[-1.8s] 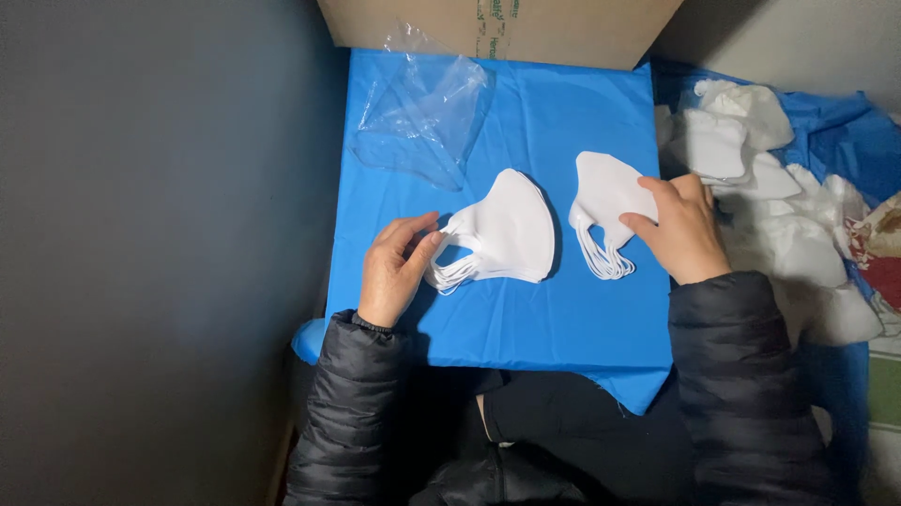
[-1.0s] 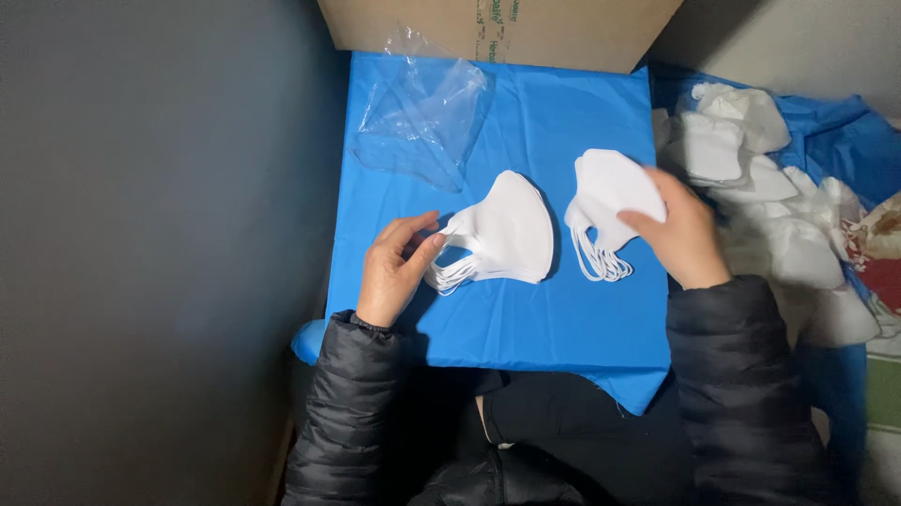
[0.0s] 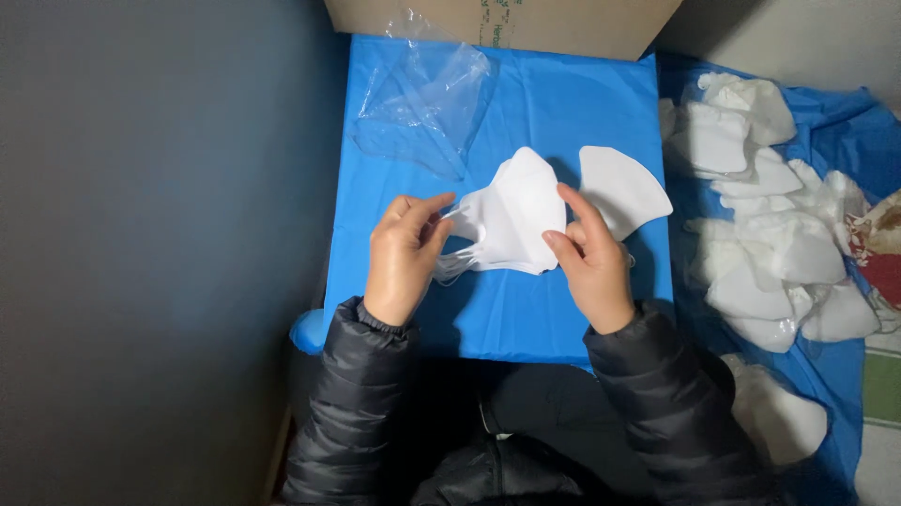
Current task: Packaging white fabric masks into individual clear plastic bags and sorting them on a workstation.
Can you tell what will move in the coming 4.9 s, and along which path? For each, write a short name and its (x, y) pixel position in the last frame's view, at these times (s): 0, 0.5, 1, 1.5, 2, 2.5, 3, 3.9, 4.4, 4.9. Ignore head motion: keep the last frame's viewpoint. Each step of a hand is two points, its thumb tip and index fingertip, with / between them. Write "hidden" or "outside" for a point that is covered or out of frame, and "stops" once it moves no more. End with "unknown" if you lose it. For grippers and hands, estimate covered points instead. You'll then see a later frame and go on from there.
white fabric mask: (622, 188) (622, 188) (622, 188) (615, 185) (603, 210) (526, 212) (512, 215) stops
white fabric mask: hidden hidden hidden hidden hidden (621, 187) (621, 187) (621, 187) (611, 196) (594, 215)
left hand: (447, 223)/(450, 195) (438, 240)/(443, 219) (450, 228)/(436, 200) (447, 224)/(437, 201) (465, 246)/(450, 196) (446, 225)/(452, 198) (444, 242)/(446, 211) (440, 218)/(433, 201) (440, 217)/(434, 200) (522, 273)/(498, 172)
right hand: (553, 234)/(561, 191) (540, 237)/(530, 218) (631, 210)/(650, 167) (625, 213)/(656, 155) (645, 222)/(643, 199) (564, 229)/(581, 182) (543, 234)/(531, 213) (627, 211)/(659, 156) (637, 197)/(645, 181) (637, 230)/(638, 202)

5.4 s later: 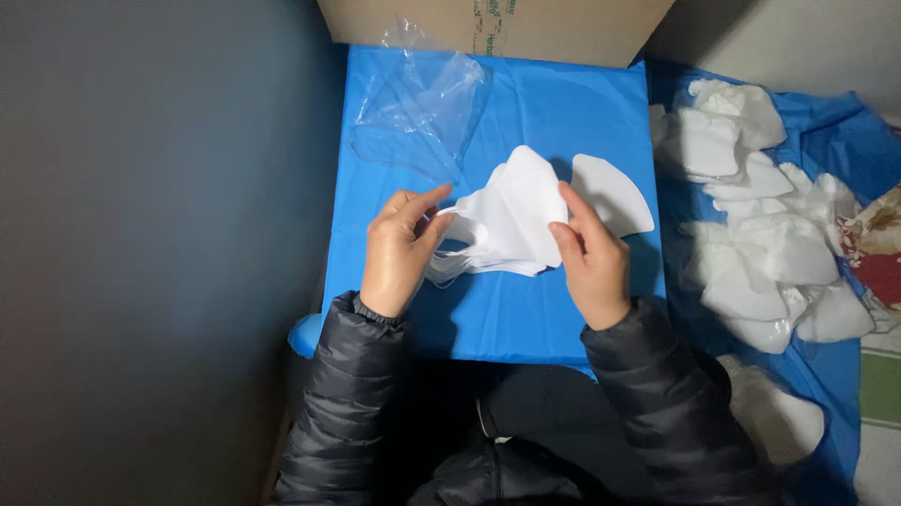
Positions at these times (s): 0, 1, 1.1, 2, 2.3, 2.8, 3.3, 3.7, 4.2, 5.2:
stack of white fabric masks: (500, 253) (500, 253) (500, 253) (500, 253) (500, 253) (500, 253) (513, 225) (540, 233) (537, 255) (533, 245)
white fabric mask: (614, 197) (614, 197) (614, 197) (562, 239) (527, 220) (505, 220) hidden hidden hidden hidden
left hand: (448, 218)/(448, 189) (458, 241)/(440, 208) (457, 236)/(439, 205) (521, 254)/(519, 201) (501, 253)/(488, 205) (450, 223)/(449, 205) (514, 213)/(474, 204) (525, 240)/(496, 214) (512, 281)/(488, 233) (515, 272)/(493, 234)
right hand: (561, 224)/(567, 189) (596, 212)/(599, 183) (616, 210)/(637, 170) (597, 254)/(604, 191) (565, 235)/(589, 175) (542, 231)/(553, 192) (536, 235)/(555, 199) (535, 258)/(575, 187) (515, 281)/(531, 212) (521, 291)/(538, 212)

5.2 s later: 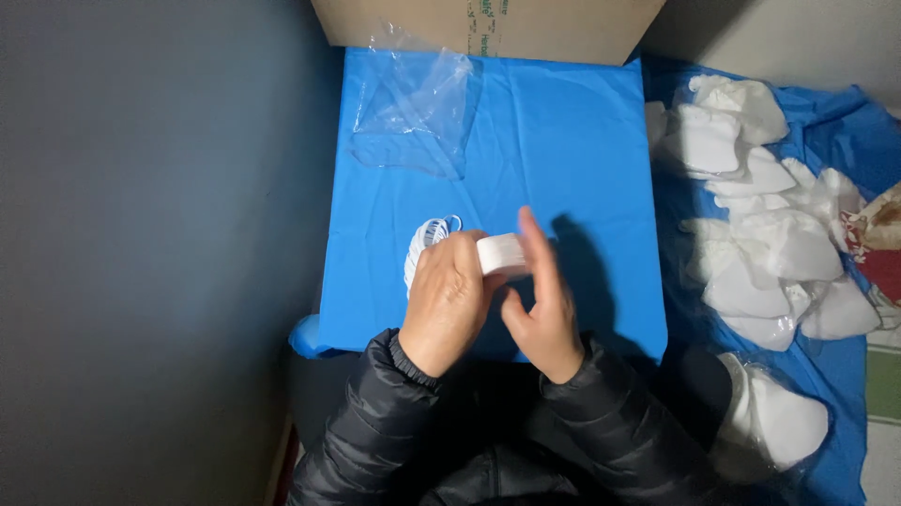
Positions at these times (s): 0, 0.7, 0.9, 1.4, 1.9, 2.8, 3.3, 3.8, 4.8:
stack of white fabric masks: (496, 256) (491, 258) (488, 262) (479, 262) (475, 263) (466, 258) (470, 253) (464, 250) (455, 217)
clear plastic bag: (410, 112) (410, 112) (410, 112) (410, 112) (417, 112) (464, 162) (464, 168) (462, 171) (453, 168)
left hand: (506, 275)/(483, 237) (504, 280)/(481, 235) (444, 308)/(441, 234) (443, 298)/(419, 251) (371, 125)/(368, 127) (452, 194)/(444, 193) (456, 237)/(403, 181) (457, 243)/(424, 193) (424, 230)/(422, 190)
right hand: (513, 293)/(527, 215) (510, 278)/(514, 237) (524, 271)/(528, 236) (519, 270)/(530, 220) (512, 266)/(524, 217) (497, 258)/(475, 236) (505, 248)/(495, 225) (483, 315)/(486, 225) (499, 225)/(441, 208)

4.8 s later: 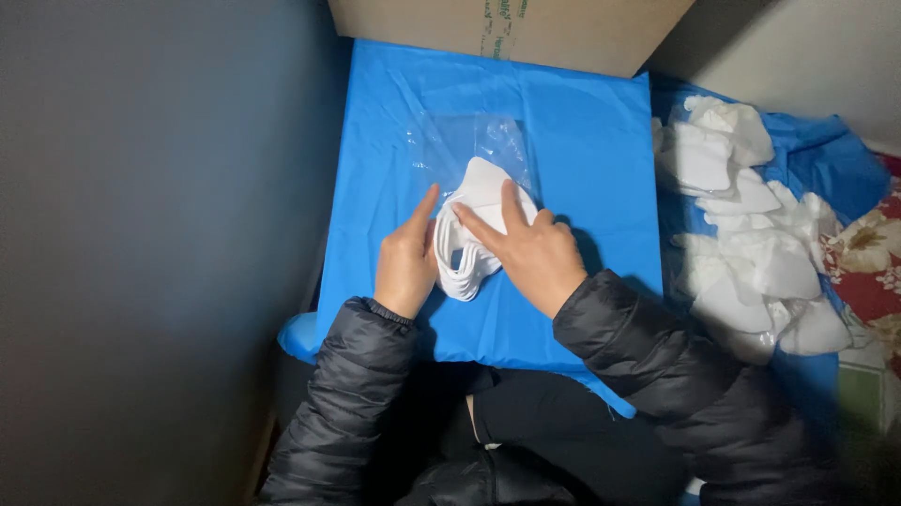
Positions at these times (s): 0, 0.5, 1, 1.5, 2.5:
stack of white fabric masks: (483, 214) (462, 157) (458, 156) (470, 163) (470, 171)
clear plastic bag: (469, 166) (454, 164) (449, 163) (464, 169) (468, 178)
left hand: (433, 228)/(433, 187) (441, 233)/(436, 181) (432, 232)/(423, 182) (445, 234)/(466, 195) (442, 215)/(451, 173)
right hand: (511, 227)/(455, 205) (469, 181)/(429, 146) (473, 192)/(441, 155) (479, 227)/(457, 181) (499, 272)/(479, 241)

